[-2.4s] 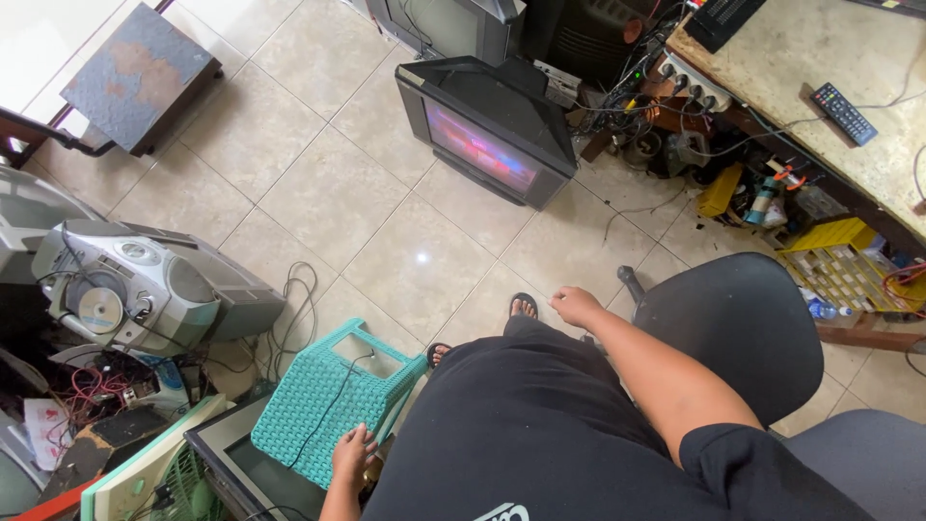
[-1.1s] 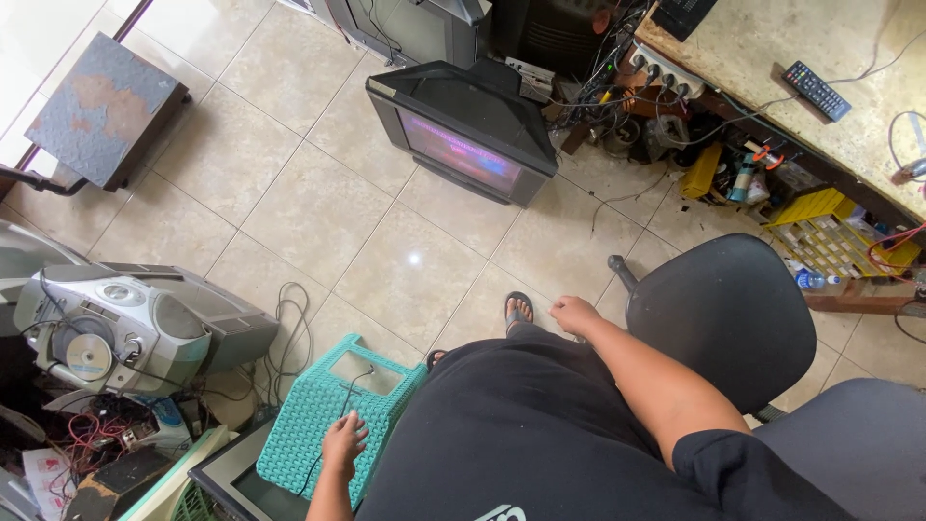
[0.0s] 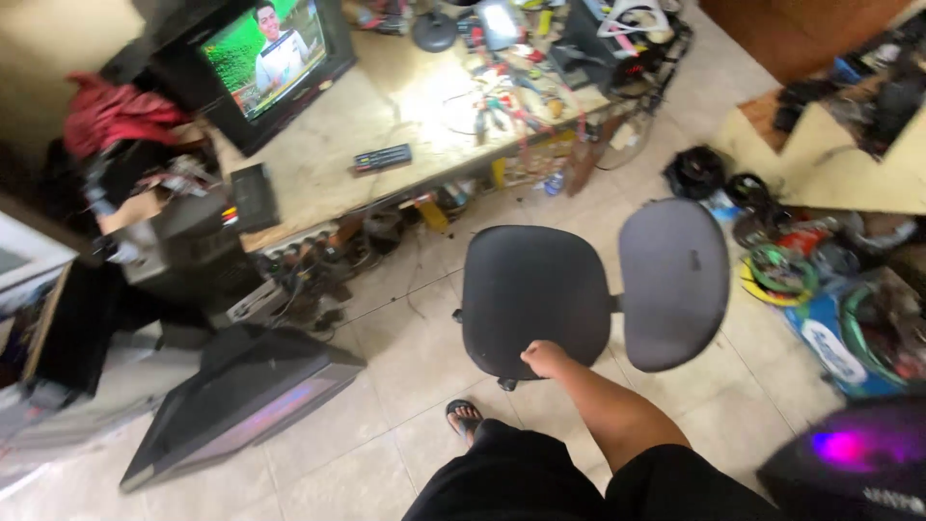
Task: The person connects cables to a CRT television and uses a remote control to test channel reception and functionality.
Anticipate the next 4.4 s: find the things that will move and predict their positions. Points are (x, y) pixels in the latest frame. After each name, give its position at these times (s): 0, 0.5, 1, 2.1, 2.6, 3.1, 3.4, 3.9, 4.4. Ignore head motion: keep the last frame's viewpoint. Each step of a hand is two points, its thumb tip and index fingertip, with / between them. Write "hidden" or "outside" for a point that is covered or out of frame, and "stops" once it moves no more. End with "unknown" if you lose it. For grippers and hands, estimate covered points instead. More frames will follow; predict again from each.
black office chair with gray backrest: (579, 297) (580, 285) (598, 283) (411, 241) stops
slim black remote control: hidden hidden hidden (652, 24) (647, 46) (646, 71) (676, 78) (835, 141) (848, 152)
small roll of black tape: hidden (660, 17) (660, 17) (660, 17) (649, 43) (653, 21) hidden hidden hidden
right hand: (522, 358)/(525, 358) (684, 299)/(716, 288) (700, 290)/(710, 290) (670, 85)/(666, 88) (648, 73)/(652, 84) (649, 91)/(649, 98) (683, 101)/(682, 108) (827, 169)/(821, 172) (839, 174)/(834, 175)

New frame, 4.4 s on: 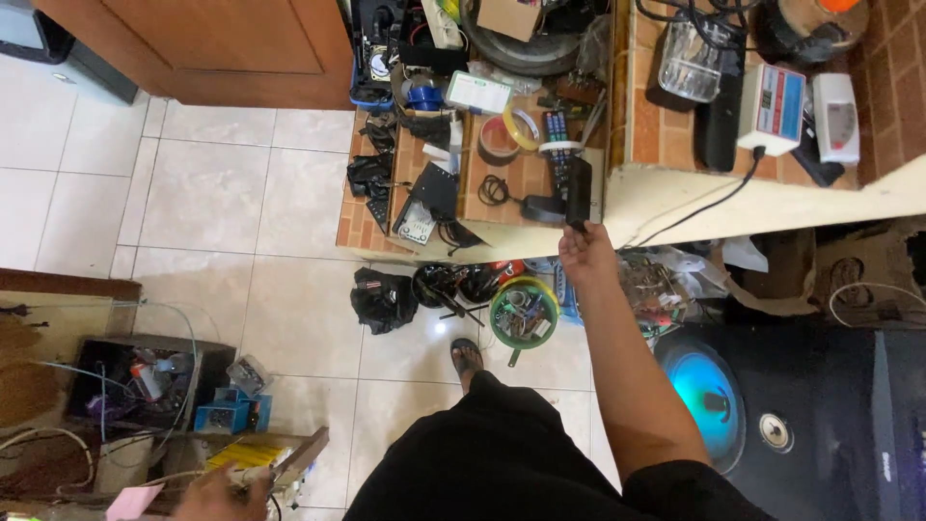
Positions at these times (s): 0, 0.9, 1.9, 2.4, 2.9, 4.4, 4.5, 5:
slim black remote control: (579, 194) (561, 280) (561, 280) hidden hidden hidden hidden hidden
left hand: (273, 481)/(241, 472) (298, 469)/(286, 453) (411, 388)/(411, 371) unknown
right hand: (590, 223)/(583, 223) (625, 347)/(663, 331) outside outside outside outside outside outside

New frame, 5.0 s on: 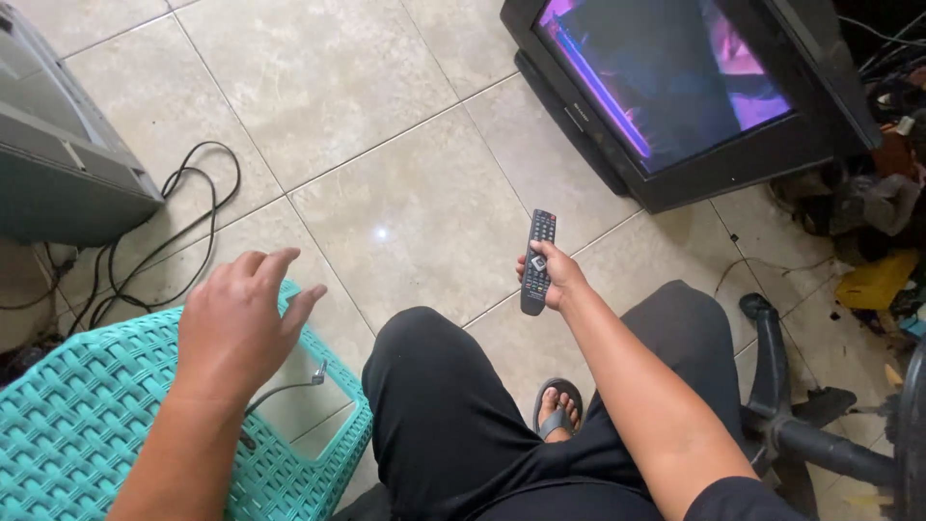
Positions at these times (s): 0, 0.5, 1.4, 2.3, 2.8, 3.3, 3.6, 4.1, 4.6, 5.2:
black remote with red button and silver arrow pad: (538, 262) (563, 243) (566, 248) stops
left hand: (310, 293)/(293, 255) (297, 293)/(261, 255) (321, 300)/(296, 268) (325, 303)/(303, 275) (331, 302)/(307, 274) (324, 301)/(303, 274) stops
right hand: (536, 242)/(533, 251) (580, 265)/(556, 227) (560, 263)/(559, 235) (566, 265)/(561, 236) stops

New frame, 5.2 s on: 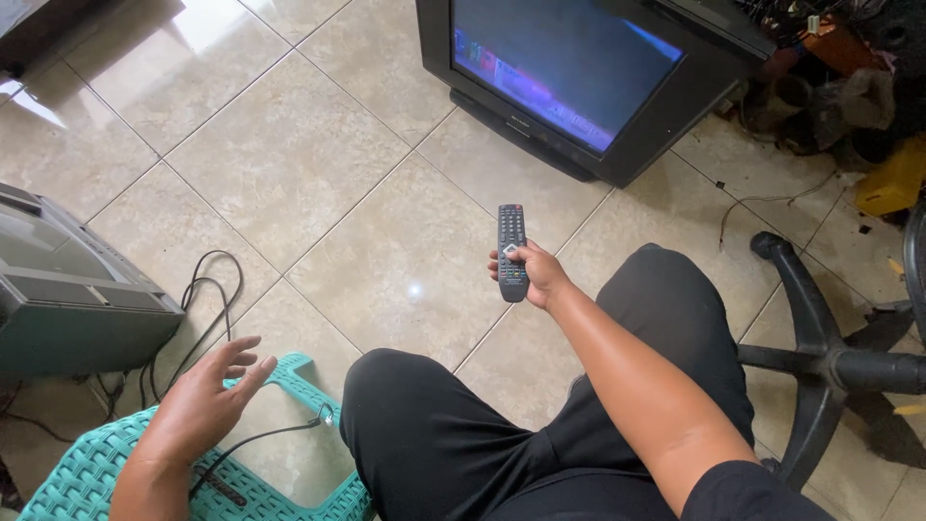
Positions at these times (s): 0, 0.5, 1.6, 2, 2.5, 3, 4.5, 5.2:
right hand: (515, 258)/(504, 242) (525, 236)/(506, 240) (519, 244)/(512, 248) (517, 246)/(511, 251) (516, 245)/(510, 251) (517, 247)/(512, 249) (515, 247)/(511, 251) (518, 239)/(511, 248)

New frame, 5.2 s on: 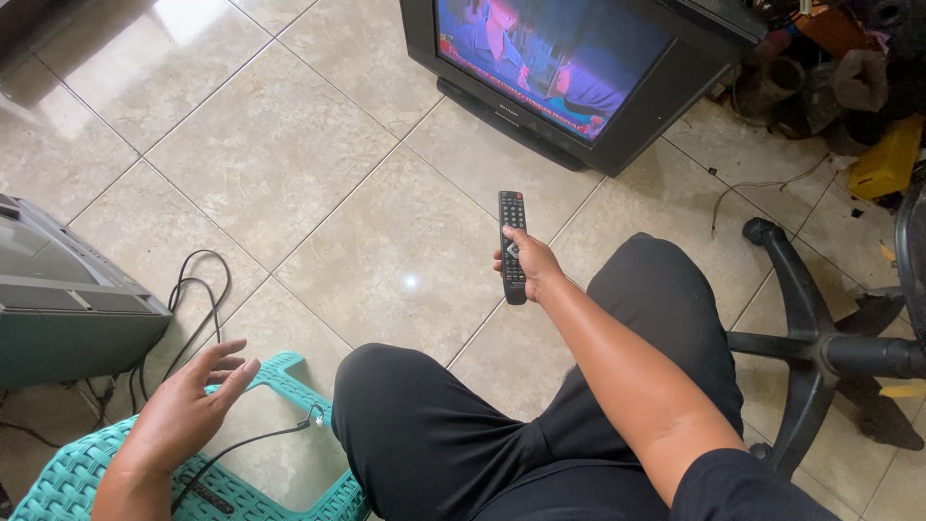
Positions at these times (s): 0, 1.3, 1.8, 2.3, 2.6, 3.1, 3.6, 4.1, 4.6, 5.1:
right hand: (511, 230)/(504, 239) (511, 233)/(504, 239) (512, 234)/(504, 241) (516, 230)/(502, 232) (508, 248)/(496, 235) (503, 254)/(497, 241) (503, 255)/(497, 243) (502, 258)/(496, 245) (501, 257)/(496, 245) (504, 248)/(497, 240)

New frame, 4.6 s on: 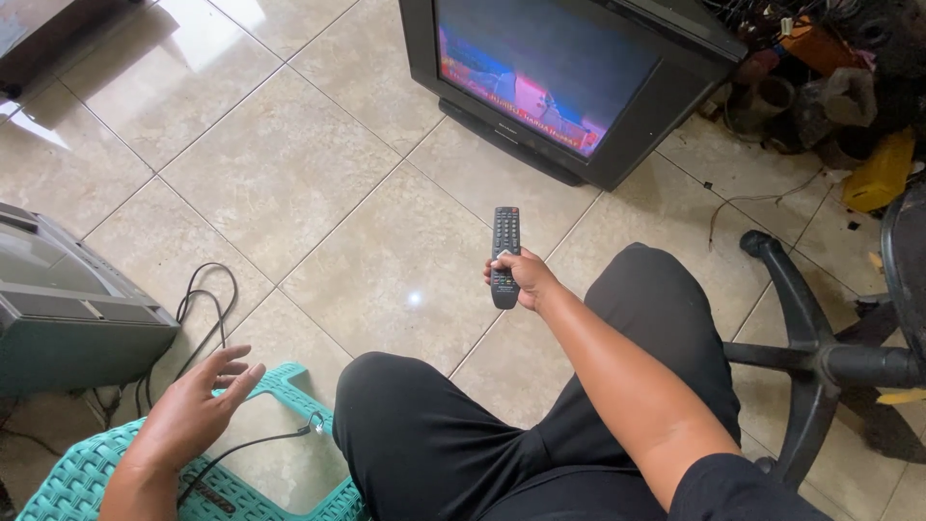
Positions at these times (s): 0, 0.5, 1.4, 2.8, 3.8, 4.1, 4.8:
right hand: (500, 266)/(496, 254) (503, 257)/(496, 249) (504, 261)/(493, 252) (503, 264)/(492, 254) (518, 240)/(501, 244) stops

